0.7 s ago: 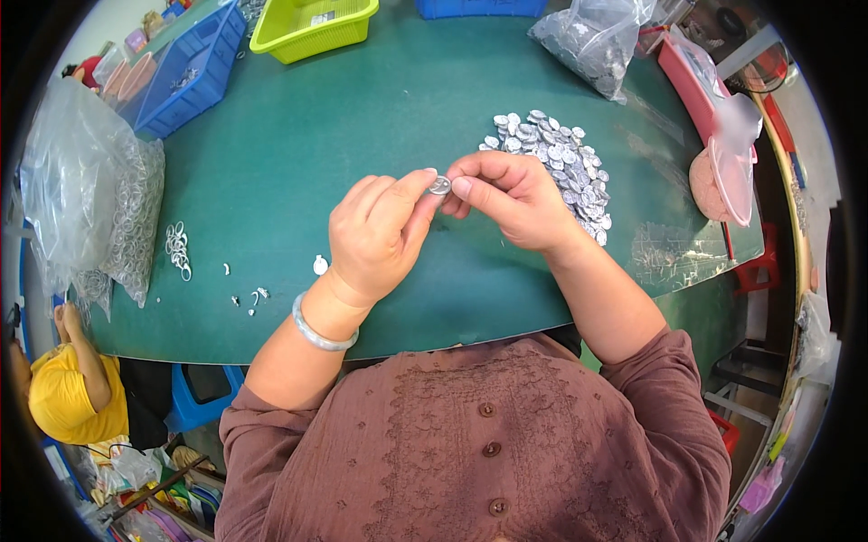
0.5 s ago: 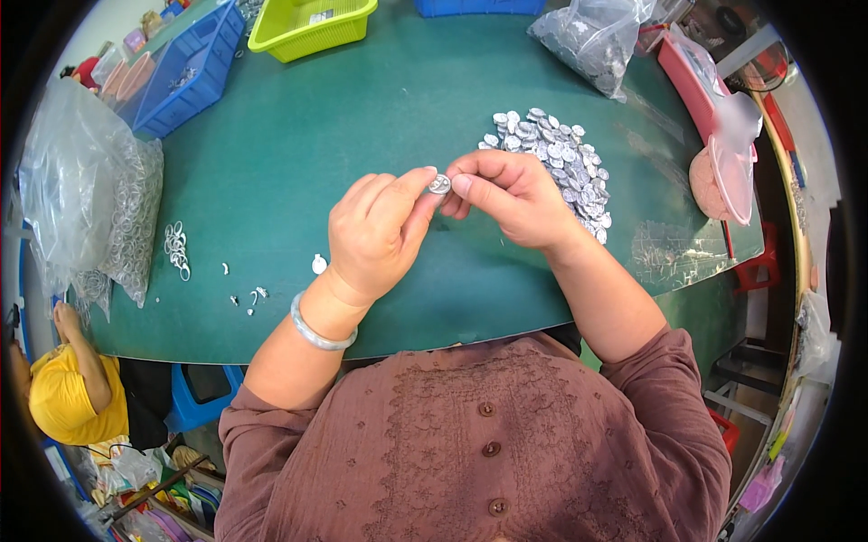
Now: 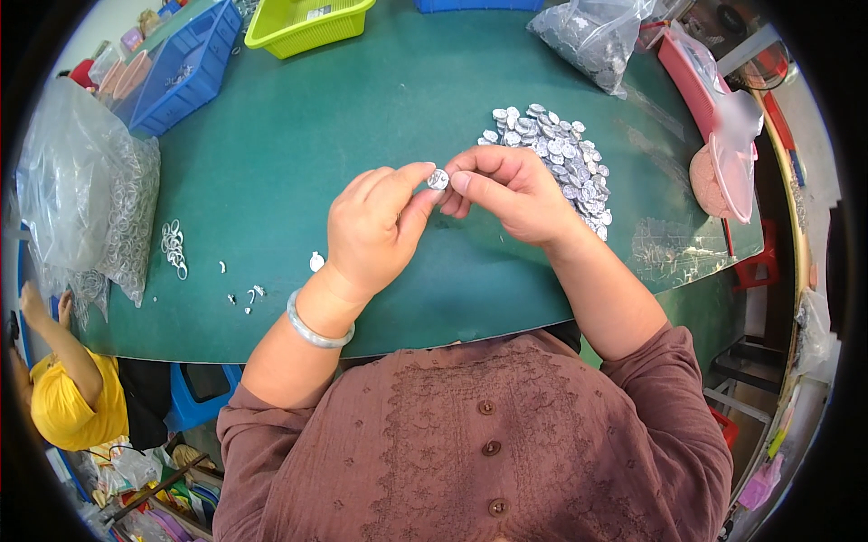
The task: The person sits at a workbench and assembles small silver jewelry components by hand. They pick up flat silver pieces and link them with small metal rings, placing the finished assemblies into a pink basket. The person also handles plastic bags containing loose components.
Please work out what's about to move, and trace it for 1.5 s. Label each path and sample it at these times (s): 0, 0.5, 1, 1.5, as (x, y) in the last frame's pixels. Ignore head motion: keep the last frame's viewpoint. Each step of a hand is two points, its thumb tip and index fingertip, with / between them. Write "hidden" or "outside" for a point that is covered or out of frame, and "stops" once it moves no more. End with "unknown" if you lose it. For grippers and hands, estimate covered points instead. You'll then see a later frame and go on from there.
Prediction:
left hand: (429, 190)/(430, 169) (428, 181)/(438, 183) (429, 181)/(438, 191) unknown

